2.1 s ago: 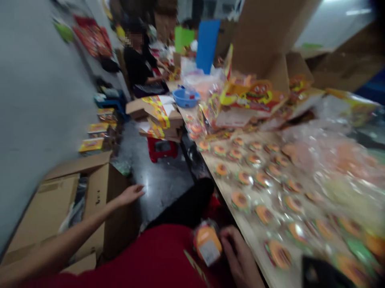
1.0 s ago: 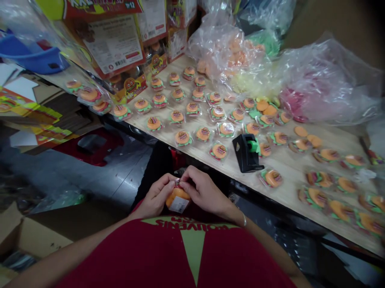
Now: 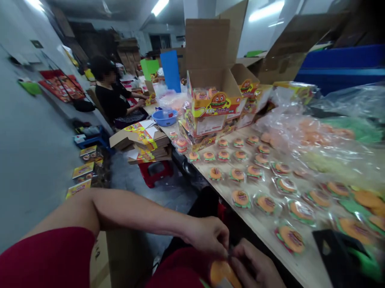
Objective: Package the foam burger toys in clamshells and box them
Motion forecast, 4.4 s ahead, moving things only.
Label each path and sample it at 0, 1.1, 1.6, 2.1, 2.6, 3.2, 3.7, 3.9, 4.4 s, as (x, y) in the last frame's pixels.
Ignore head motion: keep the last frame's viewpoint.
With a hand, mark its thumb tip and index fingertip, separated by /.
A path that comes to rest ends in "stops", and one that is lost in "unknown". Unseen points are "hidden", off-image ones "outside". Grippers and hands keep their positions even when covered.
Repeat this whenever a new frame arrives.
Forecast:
foam burger toy in clear clamshell: (224, 274) (282, 252) (280, 254) (281, 284) (274, 275) (291, 265) (283, 262) (286, 268) (299, 274)
left hand: (227, 259)/(224, 252) (277, 233)/(280, 230) (287, 239)/(283, 235) outside/(293, 284) (286, 275)/(271, 256) (306, 261)/(291, 242) (299, 255)/(286, 242) (302, 261)/(288, 245) (312, 269)/(294, 246)
right hand: (231, 255)/(233, 267) (314, 271)/(309, 271) (309, 276)/(306, 262) outside outside outside outside outside outside

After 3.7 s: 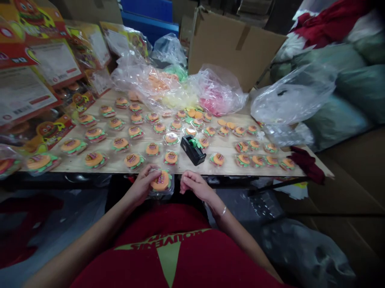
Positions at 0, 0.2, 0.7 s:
right hand: (183, 176)/(184, 182) (174, 181)/(179, 187) (178, 175)/(179, 185)

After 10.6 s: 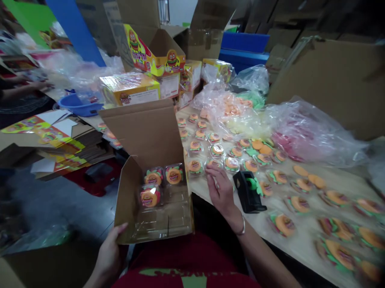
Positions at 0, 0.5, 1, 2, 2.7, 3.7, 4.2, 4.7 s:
open cardboard display box with lid: (155, 192) (157, 196) (159, 198) (165, 202) stops
foam burger toy in clear clamshell: (153, 178) (156, 181) hidden hidden hidden (160, 186) stops
foam burger toy in clear clamshell: (150, 197) (152, 199) (155, 201) (162, 204) hidden (161, 226) stops
foam burger toy in clear clamshell: (174, 174) hidden hidden hidden (177, 227) stops
foam burger toy in clear clamshell: hidden hidden hidden hidden hidden (99, 136) (108, 135) (73, 178)
right hand: (210, 177)/(204, 171) (172, 179)/(173, 181) (191, 177)/(189, 170) (179, 188)/(175, 181) (178, 228)/(178, 218) (186, 232)/(178, 220) unknown

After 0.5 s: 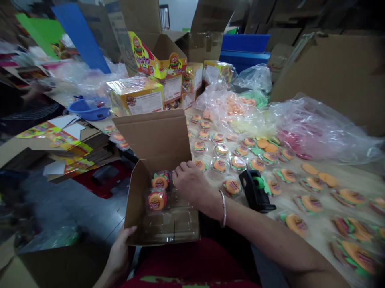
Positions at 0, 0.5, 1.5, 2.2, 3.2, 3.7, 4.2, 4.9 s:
open cardboard display box with lid: (162, 196) (165, 197) (170, 201) stops
foam burger toy in clear clamshell: (157, 200) (160, 201) (167, 204) hidden (167, 227) stops
foam burger toy in clear clamshell: hidden hidden hidden hidden (106, 138) (114, 137) (83, 177) (166, 215)
right hand: (177, 178)/(178, 180) (196, 176)/(193, 170) (184, 187)/(180, 181) (184, 228)/(184, 218) (192, 233)/(184, 220) unknown

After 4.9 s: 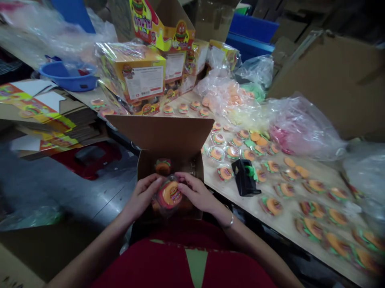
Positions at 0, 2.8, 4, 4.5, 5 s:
foam burger toy in clear clamshell: (170, 194) (164, 183) stops
foam burger toy in clear clamshell: hidden (99, 152) hidden (185, 185) (178, 179)
left hand: (165, 181)/(168, 184) (91, 150)/(92, 149) (159, 181)/(162, 173) unknown
right hand: (177, 186)/(173, 177) (170, 173)/(165, 170) (188, 184)/(183, 181) (188, 191)/(178, 173) (177, 180)/(170, 172)

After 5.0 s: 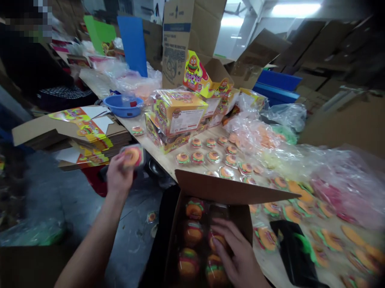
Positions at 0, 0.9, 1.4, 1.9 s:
open cardboard display box with lid: (211, 236) (211, 236) (173, 230) (176, 214)
foam burger toy in clear clamshell: (194, 209) (194, 209) (173, 205) (171, 191)
foam burger toy in clear clamshell: (188, 264) (188, 264) (167, 262) (166, 240)
foam burger toy in clear clamshell: (215, 270) (215, 270) (194, 261) (195, 235)
foam burger toy in clear clamshell: (192, 233) (192, 233) (171, 230) (169, 213)
foam burger toy in clear clamshell: (217, 239) (223, 235) (197, 229) (198, 210)
foam burger toy in clear clamshell: hidden (222, 211) (198, 206) (200, 191)
right hand: (217, 241)/(208, 227) (230, 214)/(220, 199) (211, 245)/(210, 218) (214, 212)/(209, 198)

